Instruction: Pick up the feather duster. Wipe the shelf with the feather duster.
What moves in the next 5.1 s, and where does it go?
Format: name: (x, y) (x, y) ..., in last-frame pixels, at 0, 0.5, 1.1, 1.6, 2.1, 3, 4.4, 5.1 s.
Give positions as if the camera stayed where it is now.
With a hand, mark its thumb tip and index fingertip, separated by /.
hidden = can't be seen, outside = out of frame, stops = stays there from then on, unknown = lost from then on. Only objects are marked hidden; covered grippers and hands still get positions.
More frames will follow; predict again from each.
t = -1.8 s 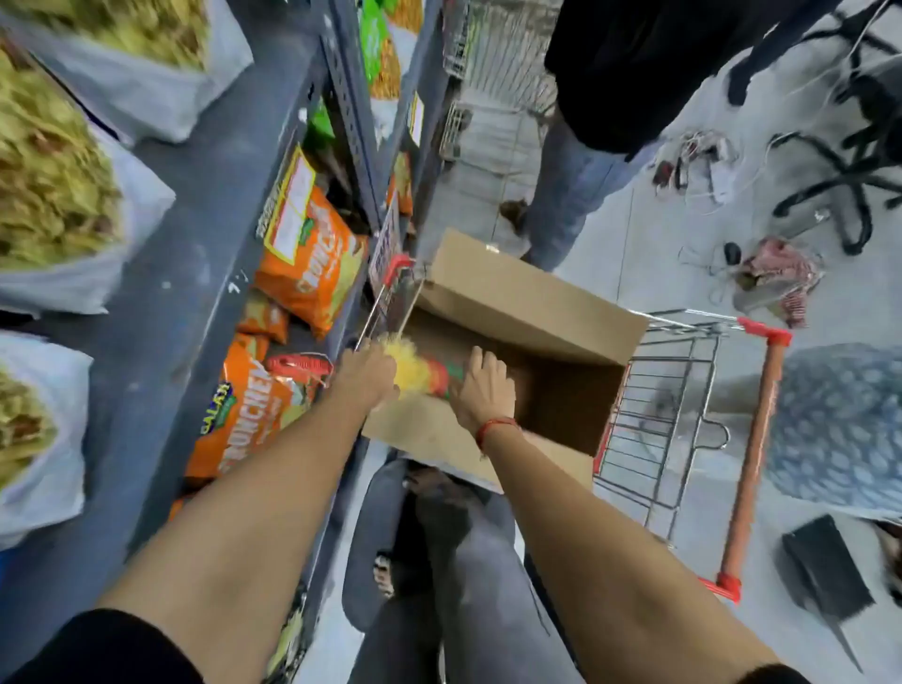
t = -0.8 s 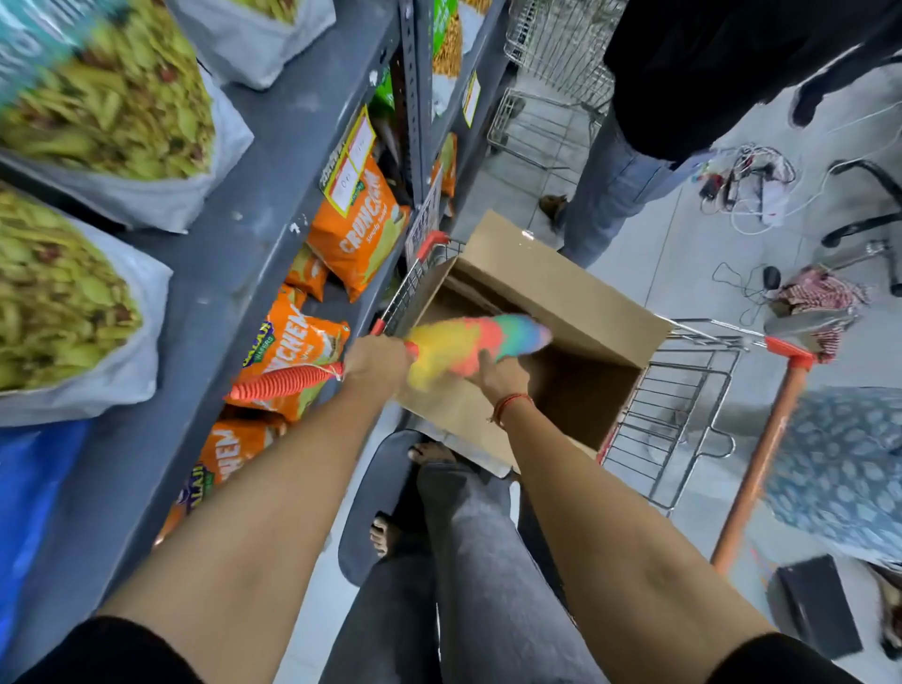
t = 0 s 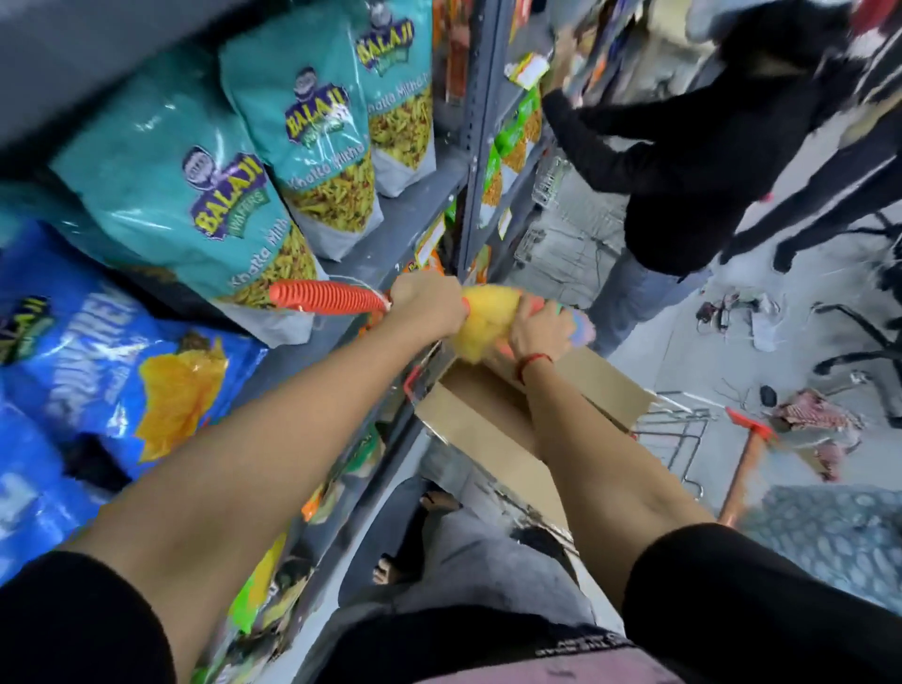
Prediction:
rainbow feather duster with red handle: (482, 315) (472, 87) outside outside outside outside outside outside
left hand: (456, 297)/(436, 296) (432, 30)/(378, 29) outside unknown
right hand: (532, 294)/(548, 309) (564, 19)/(575, 42) outside outside outside outside outside outside

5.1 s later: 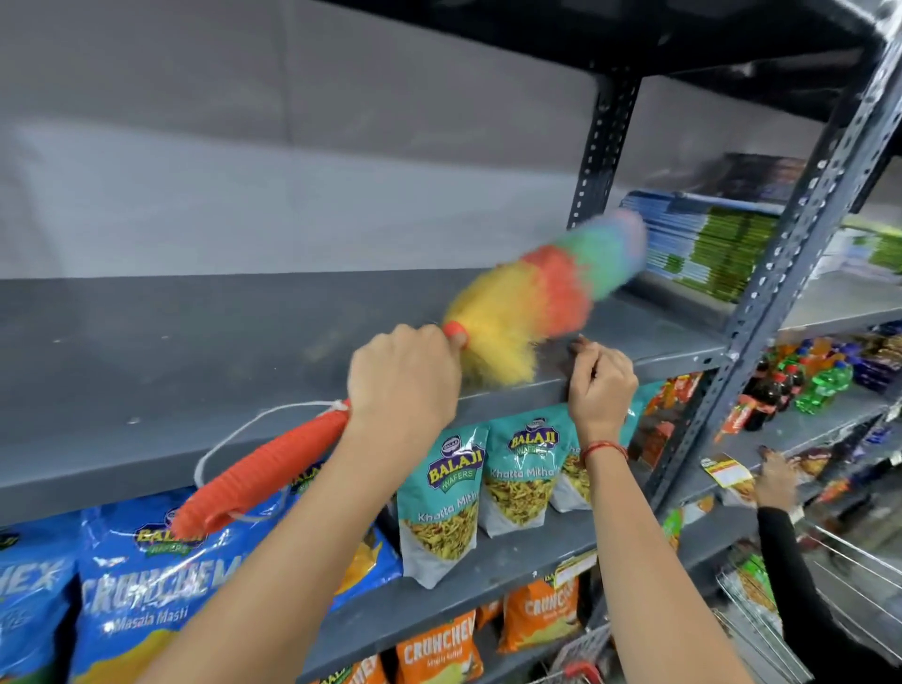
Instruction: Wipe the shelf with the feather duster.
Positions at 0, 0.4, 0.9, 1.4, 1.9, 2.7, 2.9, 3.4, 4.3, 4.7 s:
rainbow feather duster with red handle: (489, 319) (484, 317) (475, 325) (462, 315) (352, 340) (324, 362) (204, 368) (329, 353) (274, 410) outside
left hand: (457, 323)/(420, 342) (446, 319)/(431, 318) (443, 320)/(411, 326) (418, 338)/(410, 322) (308, 341)/(277, 345) (271, 379)/(258, 377) (151, 367)/(87, 395) (277, 360)/(251, 364) (203, 439)/(193, 432) outside
right hand: (596, 343)/(576, 353) (591, 345)/(568, 349) (587, 346)/(569, 354) (585, 350)/(572, 356) (586, 344)/(571, 360) (461, 369)/(456, 378) (465, 372)/(458, 375) (471, 366)/(456, 380) (476, 363)/(461, 385) (410, 359)/(407, 400)

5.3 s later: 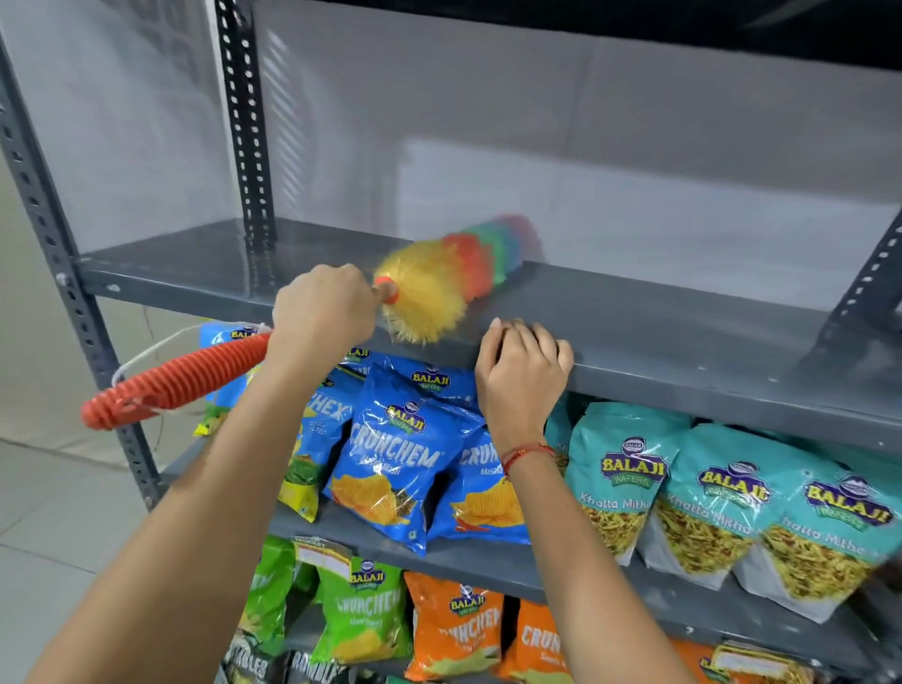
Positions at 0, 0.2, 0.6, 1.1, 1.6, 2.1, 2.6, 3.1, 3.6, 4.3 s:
rainbow feather duster with red handle: (411, 289) (450, 307) (438, 310) (223, 268) (253, 280) (257, 287) (204, 278) (75, 249) (135, 258) (103, 245)
left hand: (382, 280)/(357, 284) (424, 295)/(382, 317) (402, 311)/(380, 322) (175, 282)/(149, 298) (214, 292)/(190, 303) (230, 298)/(187, 326) (174, 289)/(146, 312) (35, 276)/(7, 284) (115, 275)/(80, 311) (81, 259)/(58, 285)
right hand: (504, 324)/(502, 343) (505, 330)/(503, 350) (505, 333)/(503, 344) (486, 329)/(493, 341) (340, 318)/(374, 314) (333, 323)/(372, 318) (272, 318)/(305, 296) (274, 319)/(299, 298) (263, 313)/(294, 299) (253, 342)/(288, 316)

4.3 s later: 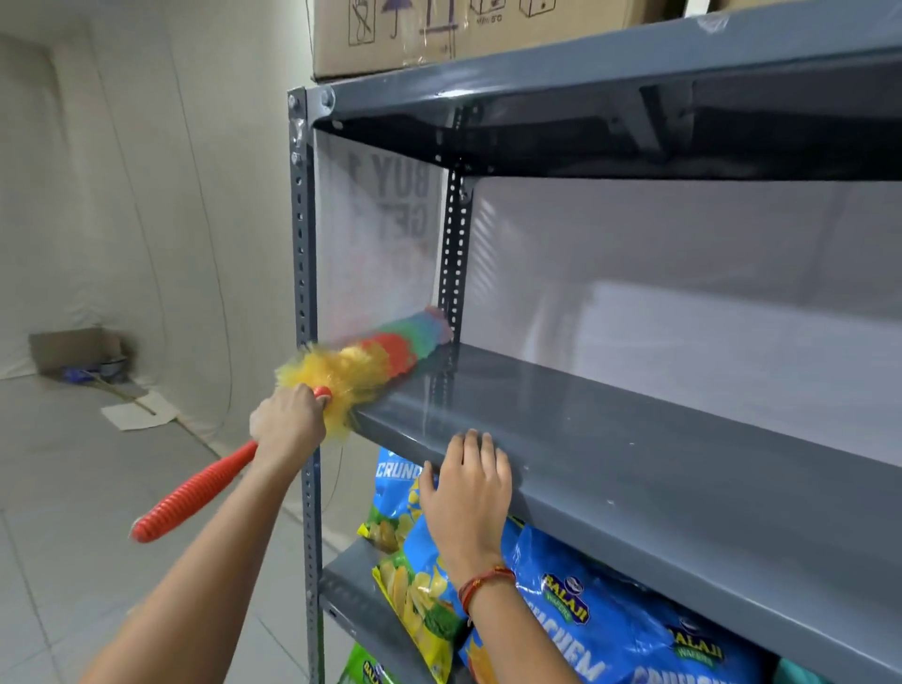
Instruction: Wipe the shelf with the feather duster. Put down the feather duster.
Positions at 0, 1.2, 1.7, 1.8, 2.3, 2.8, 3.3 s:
rainbow feather duster with red handle: (335, 381) (343, 403) (387, 423) (431, 437) (698, 592) outside outside
left hand: (320, 393)/(301, 410) (319, 417)/(288, 445) (368, 421)/(329, 437) (413, 439)/(379, 447) (706, 566)/(623, 563) outside outside
right hand: (426, 487)/(461, 463) (434, 459)/(463, 433) (447, 449)/(474, 424) (461, 445)/(486, 425) (691, 471)/(707, 482) outside outside

